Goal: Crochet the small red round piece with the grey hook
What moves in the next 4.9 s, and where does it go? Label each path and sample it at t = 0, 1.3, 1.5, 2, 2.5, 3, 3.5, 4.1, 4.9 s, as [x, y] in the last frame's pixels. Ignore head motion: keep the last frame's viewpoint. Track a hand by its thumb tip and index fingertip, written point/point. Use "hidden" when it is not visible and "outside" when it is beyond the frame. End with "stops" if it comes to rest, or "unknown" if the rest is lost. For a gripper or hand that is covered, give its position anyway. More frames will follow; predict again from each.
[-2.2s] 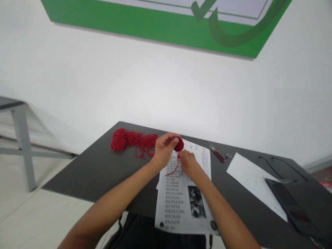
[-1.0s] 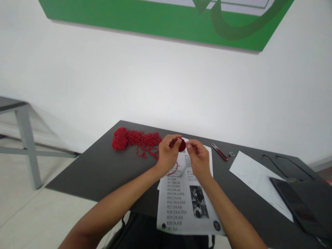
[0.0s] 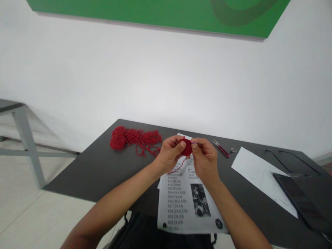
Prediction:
right hand: [192, 143]/[192, 143] [189, 149]/[187, 146] [191, 149]/[188, 147] [194, 149]/[188, 147] [194, 149]/[188, 147] [194, 148]/[189, 147] [192, 146]/[189, 147] [189, 146]/[192, 148] [192, 151]/[188, 148]

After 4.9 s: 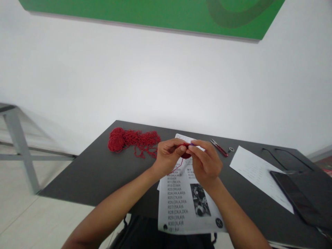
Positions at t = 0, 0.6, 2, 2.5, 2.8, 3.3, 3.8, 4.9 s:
small red crocheted round piece: [186, 151] [187, 152] [186, 152] [187, 151] [187, 150] [184, 145] [174, 136] [183, 146]
grey crochet hook: [183, 170] [183, 170] [183, 170] [183, 170] [183, 170] [183, 170] [183, 159] [213, 144]
purple stitch marker: [191, 144] hidden [194, 148] [191, 147] [190, 145] [189, 144] [178, 132] [188, 144]
left hand: [189, 148]/[189, 146] [190, 149]/[189, 147] [185, 147]/[188, 147] [187, 147]/[188, 146] [189, 149]/[190, 148] [184, 140]/[185, 140] [175, 130]/[171, 126] [185, 139]/[184, 140]
right hand: [192, 152]/[188, 149] [193, 152]/[186, 149] [191, 151]/[183, 150] [188, 148]/[188, 145] [191, 144]/[190, 143] [193, 141]/[192, 143] [190, 158]/[187, 158] [198, 140]/[199, 139]

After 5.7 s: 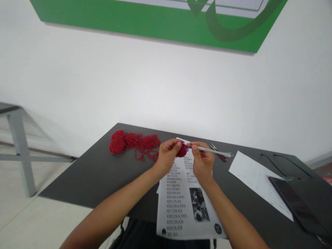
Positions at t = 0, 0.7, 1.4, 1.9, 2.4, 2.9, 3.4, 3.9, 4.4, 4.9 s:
small red crocheted round piece: [182, 150] [183, 152] [187, 151] [181, 155] [184, 154] [184, 154] [185, 154] stops
grey crochet hook: [207, 150] [208, 150] [205, 152] [199, 157] [201, 160] [198, 168] [203, 167] [215, 149] [219, 151] [218, 158]
purple stitch marker: [187, 149] [189, 150] hidden hidden hidden hidden hidden [195, 154] [194, 153] [193, 152]
left hand: [184, 143]/[184, 144] [186, 144]/[186, 145] [187, 143]/[183, 154] [164, 128]/[177, 132] [188, 147]/[186, 131] [187, 149]/[184, 133] [187, 148]/[184, 134] [189, 150]/[185, 134] [189, 149]/[183, 130] [188, 149]/[181, 130]
right hand: [193, 145]/[192, 145] [194, 146]/[193, 146] [190, 145]/[191, 143] [183, 152]/[183, 151] [187, 150]/[187, 149] [186, 153]/[185, 149] [189, 151]/[187, 149] [202, 145]/[199, 145] [202, 148]/[200, 147] [199, 151]/[197, 149]

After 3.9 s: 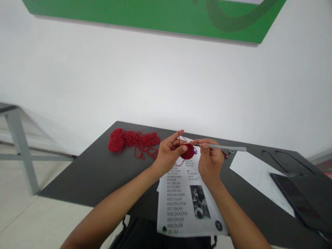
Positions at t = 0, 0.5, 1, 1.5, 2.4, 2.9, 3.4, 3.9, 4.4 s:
small red crocheted round piece: [188, 151] [187, 151] [186, 149] [181, 146] [177, 142] [174, 139] [173, 138] [178, 144] [183, 149]
grey crochet hook: [217, 147] [221, 149] [220, 156] [197, 170] [197, 161] [194, 164] [192, 165] [207, 148] [199, 165]
purple stitch marker: [195, 151] [194, 151] [193, 149] hidden hidden hidden hidden [184, 148] [183, 150]
left hand: [189, 148]/[184, 131] [189, 147]/[183, 128] [188, 147]/[181, 127] [185, 146]/[183, 129] [181, 141]/[178, 123] [177, 137]/[178, 125] [175, 134]/[177, 126] [181, 141]/[182, 132] [185, 142]/[185, 134]
right hand: [202, 142]/[199, 143] [202, 145]/[200, 144] [199, 148]/[197, 147] [186, 154]/[184, 150] [185, 150]/[184, 148] [181, 151]/[178, 147] [181, 152]/[176, 149] [198, 141]/[192, 143] [186, 145]/[184, 142]

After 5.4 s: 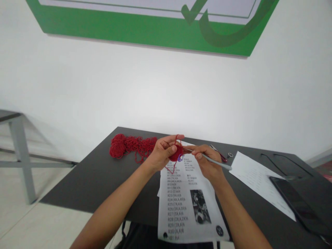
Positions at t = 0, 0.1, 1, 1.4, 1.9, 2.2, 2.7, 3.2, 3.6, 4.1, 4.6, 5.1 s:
small red crocheted round piece: [176, 152] [176, 152] [183, 152] [185, 154] [185, 155] [184, 155] [184, 154] [178, 147] [174, 145] [176, 146] [181, 150] [180, 152]
grey crochet hook: [208, 158] [208, 158] [206, 151] [210, 146] [215, 146] [216, 150] [196, 169] [204, 160] [192, 166] [204, 153] [204, 159] [203, 163]
purple stitch marker: [181, 158] [180, 158] [189, 155] [191, 157] [191, 157] [190, 157] hidden hidden hidden [180, 151] [186, 154] [182, 160]
left hand: [179, 148]/[183, 137] [178, 148]/[183, 138] [187, 152]/[185, 139] [188, 154]/[186, 139] [189, 155]/[187, 140] [187, 154]/[186, 140] [188, 151]/[186, 140] [179, 144]/[180, 135] [174, 142]/[178, 135] [176, 143]/[179, 138] [182, 148]/[185, 140] [183, 147]/[183, 141]
right hand: [196, 154]/[192, 154] [197, 154]/[192, 155] [195, 146]/[191, 146] [200, 143]/[195, 145] [200, 144]/[196, 147] [196, 148]/[193, 150] [187, 155]/[181, 151] [189, 151]/[185, 150] [180, 153]/[177, 149] [192, 146]/[188, 149] [188, 149]/[183, 149] [185, 154]/[185, 155]

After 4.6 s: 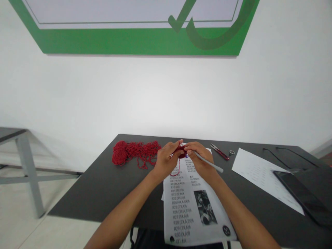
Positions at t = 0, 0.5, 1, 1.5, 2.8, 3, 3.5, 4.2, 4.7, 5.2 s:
small red crocheted round piece: [181, 152] [180, 155] [175, 154] [173, 152] [183, 155] stops
grey crochet hook: [203, 159] [203, 164] [204, 161] [203, 164] [205, 165] [204, 166] [202, 165] [207, 155] [215, 147] [215, 152]
purple stitch marker: [186, 156] [182, 162] [179, 161] [174, 158] hidden hidden hidden [192, 160] [192, 159] [190, 158]
left hand: [182, 150]/[184, 142] [182, 149]/[182, 143] [179, 152]/[180, 140] [173, 148]/[176, 141] [183, 150]/[185, 142] [183, 152]/[185, 140] [183, 151]/[185, 140] [188, 156]/[184, 140] stops
right hand: [187, 151]/[183, 151] [185, 157]/[185, 157] [189, 157]/[189, 158] [187, 158]/[187, 158] [185, 152]/[185, 154] [186, 152]/[185, 153] [186, 152]/[184, 153] [194, 152]/[192, 149] [201, 146]/[196, 150] [195, 150]/[192, 153]

